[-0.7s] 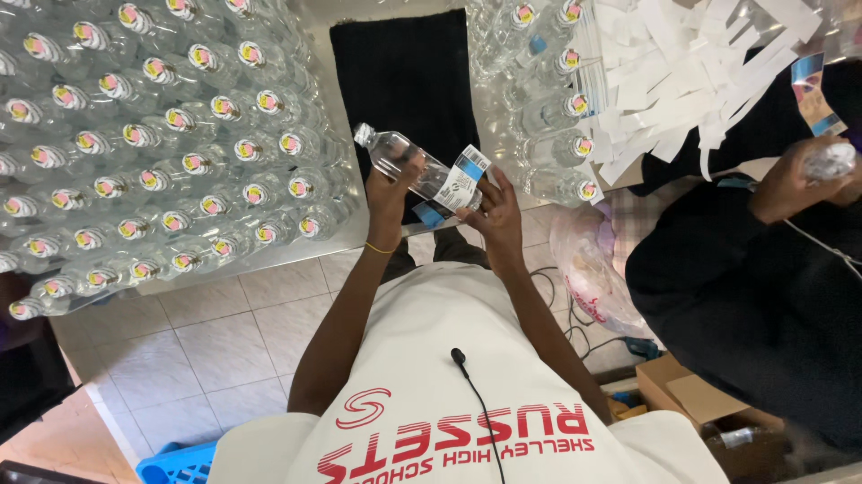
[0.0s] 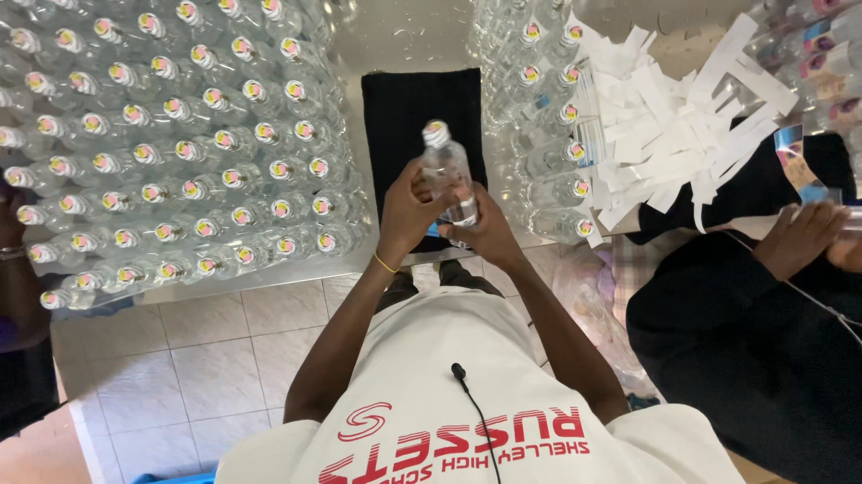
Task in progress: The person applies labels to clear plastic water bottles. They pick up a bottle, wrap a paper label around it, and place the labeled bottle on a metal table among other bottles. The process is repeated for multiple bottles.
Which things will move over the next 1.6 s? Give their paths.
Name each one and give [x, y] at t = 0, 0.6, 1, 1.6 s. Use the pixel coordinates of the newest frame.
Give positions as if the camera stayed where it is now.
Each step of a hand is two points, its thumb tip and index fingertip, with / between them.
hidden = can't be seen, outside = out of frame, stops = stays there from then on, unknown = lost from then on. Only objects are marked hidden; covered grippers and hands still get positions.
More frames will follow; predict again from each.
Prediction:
clear plastic water bottle: [448, 177] [499, 167] [482, 155] [432, 135]
blue and white bottle label: [455, 215] [466, 196] [449, 187] [411, 170]
left hand: [464, 190]/[438, 153] [475, 218]/[446, 171] [463, 218]/[424, 176] [428, 188]/[398, 142]
right hand: [436, 229]/[451, 179] [453, 223]/[451, 158] [489, 183]/[471, 125] [431, 170]/[417, 114]

